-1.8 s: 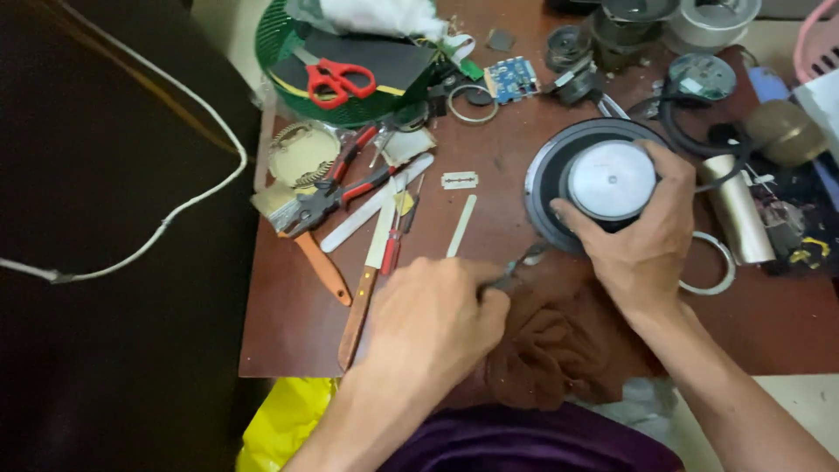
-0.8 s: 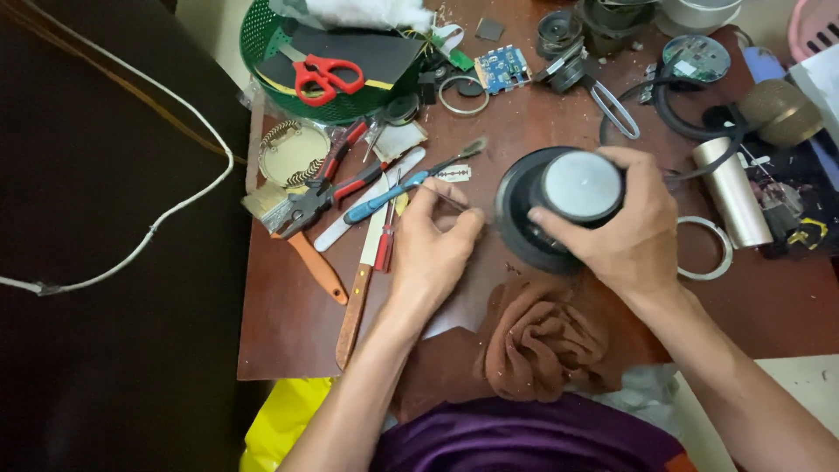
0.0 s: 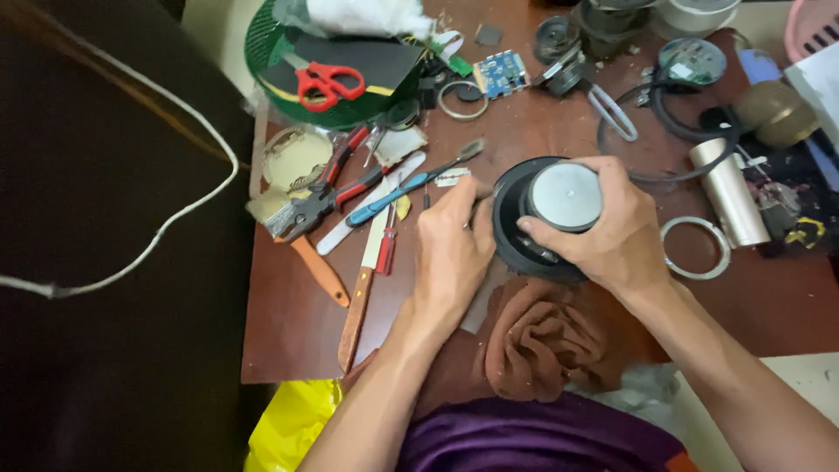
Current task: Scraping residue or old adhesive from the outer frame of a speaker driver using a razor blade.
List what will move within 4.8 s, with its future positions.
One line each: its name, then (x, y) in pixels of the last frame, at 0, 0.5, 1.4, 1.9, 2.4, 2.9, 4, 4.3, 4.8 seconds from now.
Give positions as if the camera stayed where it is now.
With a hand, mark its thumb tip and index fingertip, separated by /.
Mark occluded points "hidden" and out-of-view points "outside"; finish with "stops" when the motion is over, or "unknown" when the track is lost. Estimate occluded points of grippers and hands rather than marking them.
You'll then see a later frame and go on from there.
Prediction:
thin pale flat scraper strip: (472, 214) (485, 212) (469, 214) (478, 214) (474, 203) (472, 204) (486, 213) stops

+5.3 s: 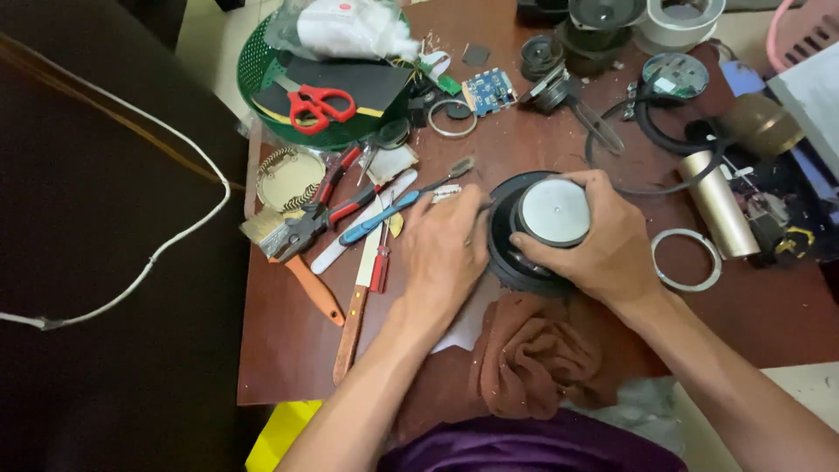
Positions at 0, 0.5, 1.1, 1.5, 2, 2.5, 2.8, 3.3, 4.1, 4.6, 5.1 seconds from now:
thin pale flat scraper strip: (472, 231) (472, 243) (493, 276) (490, 295) (492, 270) (482, 277) (482, 273) (479, 279) (483, 263) stops
left hand: (475, 214)/(485, 211) (477, 226)/(481, 226) (468, 252)/(481, 245) (466, 301)/(480, 254) (462, 270)/(479, 256) (465, 273)/(475, 257) (465, 269)/(476, 254) (460, 265)/(472, 264) (485, 238)/(476, 238) stops

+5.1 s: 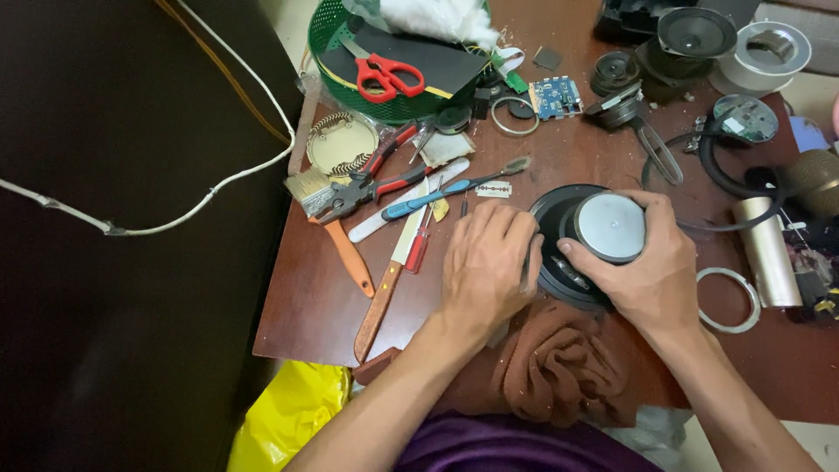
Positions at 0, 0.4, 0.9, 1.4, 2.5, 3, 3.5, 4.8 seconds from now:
left hand: (535, 236)/(528, 236) (534, 236)/(526, 236) (525, 245)/(526, 252) (532, 238)/(527, 243) stops

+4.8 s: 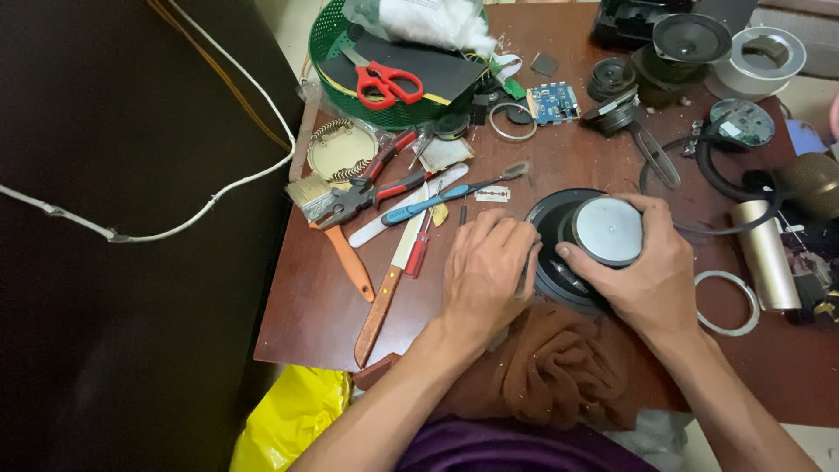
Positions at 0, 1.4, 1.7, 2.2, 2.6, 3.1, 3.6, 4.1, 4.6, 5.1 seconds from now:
thin pale flat scraper strip: (524, 270) (527, 264) (522, 261) (513, 252) (508, 273) (518, 270) (513, 264) (519, 269) stops
left hand: (532, 245)/(529, 247) (534, 236)/(529, 249) (530, 241)/(528, 246) (527, 237)/(523, 242) (521, 256)/(523, 262) (514, 258)/(526, 250) (518, 249)/(523, 251) (521, 249)/(522, 253) stops

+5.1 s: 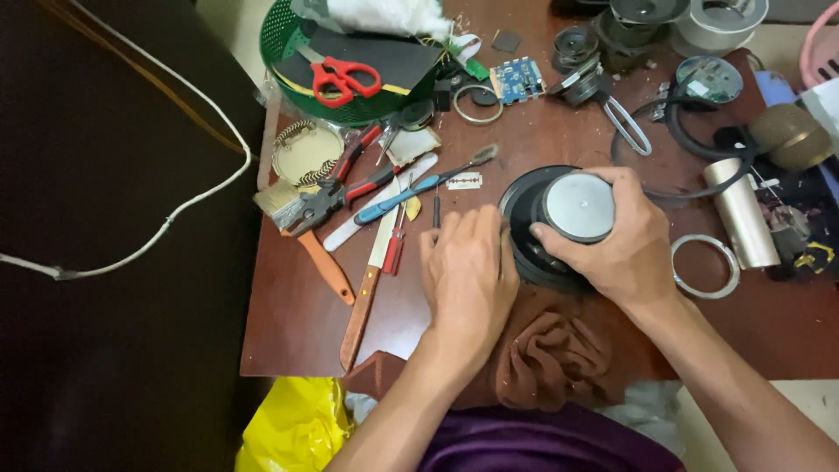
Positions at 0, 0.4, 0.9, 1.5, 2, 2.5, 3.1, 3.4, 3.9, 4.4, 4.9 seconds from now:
thin pale flat scraper strip: (501, 253) (495, 257) (499, 249) (498, 266) (499, 264) (492, 250) (506, 274) (499, 270) stops
left hand: (499, 231)/(497, 238) (495, 244)/(495, 246) (499, 232)/(497, 234) (505, 238)/(502, 232) (489, 270)/(502, 249) (492, 234)/(493, 236) (483, 256)/(494, 255) (495, 251)/(492, 254) (487, 250)/(494, 247) (486, 256)/(491, 249) (492, 252)/(493, 251)

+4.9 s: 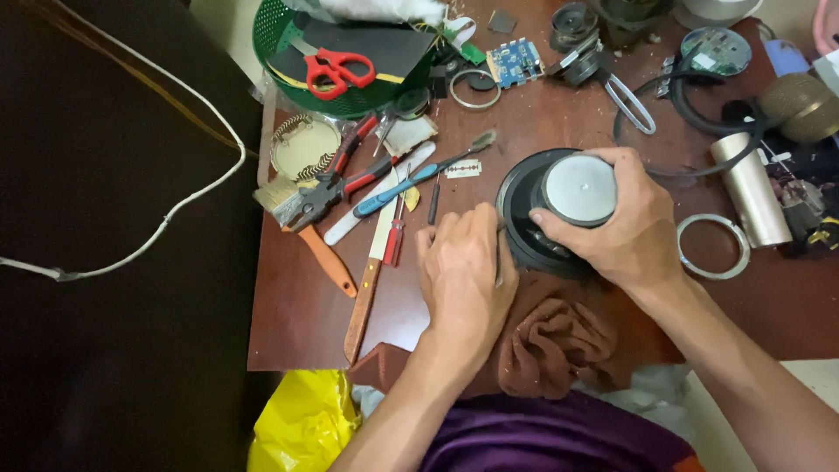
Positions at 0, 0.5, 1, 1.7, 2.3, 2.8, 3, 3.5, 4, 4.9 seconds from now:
thin pale flat scraper strip: (498, 257) (493, 253) (486, 253) (493, 253) (483, 235) (485, 233) (484, 230) (500, 231) (485, 231) (485, 236)
left hand: (491, 243)/(491, 243) (485, 242)/(487, 242) (485, 237)/(493, 236) (490, 231)/(490, 237) (489, 219)/(487, 230) (488, 218)/(482, 231) (490, 217)/(492, 219) (490, 221)/(494, 215) (486, 217)/(487, 220) (490, 222)/(494, 224)

